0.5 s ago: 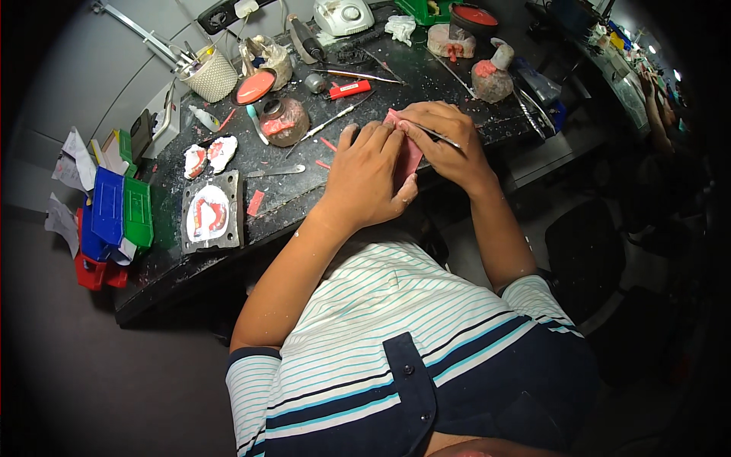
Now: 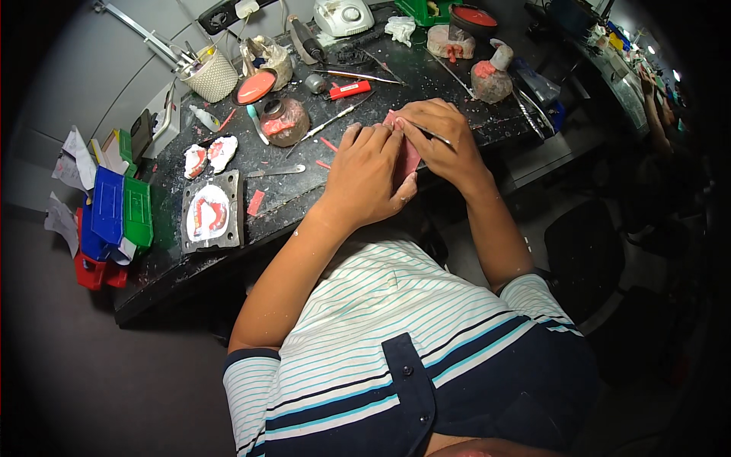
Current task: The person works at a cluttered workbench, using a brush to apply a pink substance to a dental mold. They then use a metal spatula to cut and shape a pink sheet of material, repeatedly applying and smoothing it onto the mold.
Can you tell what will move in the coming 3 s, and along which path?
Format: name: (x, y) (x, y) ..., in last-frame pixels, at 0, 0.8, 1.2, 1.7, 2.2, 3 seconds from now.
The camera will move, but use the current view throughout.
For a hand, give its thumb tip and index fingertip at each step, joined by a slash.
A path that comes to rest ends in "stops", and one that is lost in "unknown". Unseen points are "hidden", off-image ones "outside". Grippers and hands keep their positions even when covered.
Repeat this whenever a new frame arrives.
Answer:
thin metal wax knife: (428, 131) (451, 141) (467, 145) (481, 137) (476, 102) (436, 96)
left hand: (412, 178)/(400, 129) (412, 176)/(398, 132) (412, 176)/(397, 132) (411, 176)/(397, 131) (396, 178)/(411, 148) (409, 115)/(409, 69)
right hand: (406, 126)/(401, 117) (429, 132)/(425, 124) (443, 136)/(439, 128) (453, 132)/(449, 124) (467, 104)/(475, 119) (424, 130)/(424, 126)

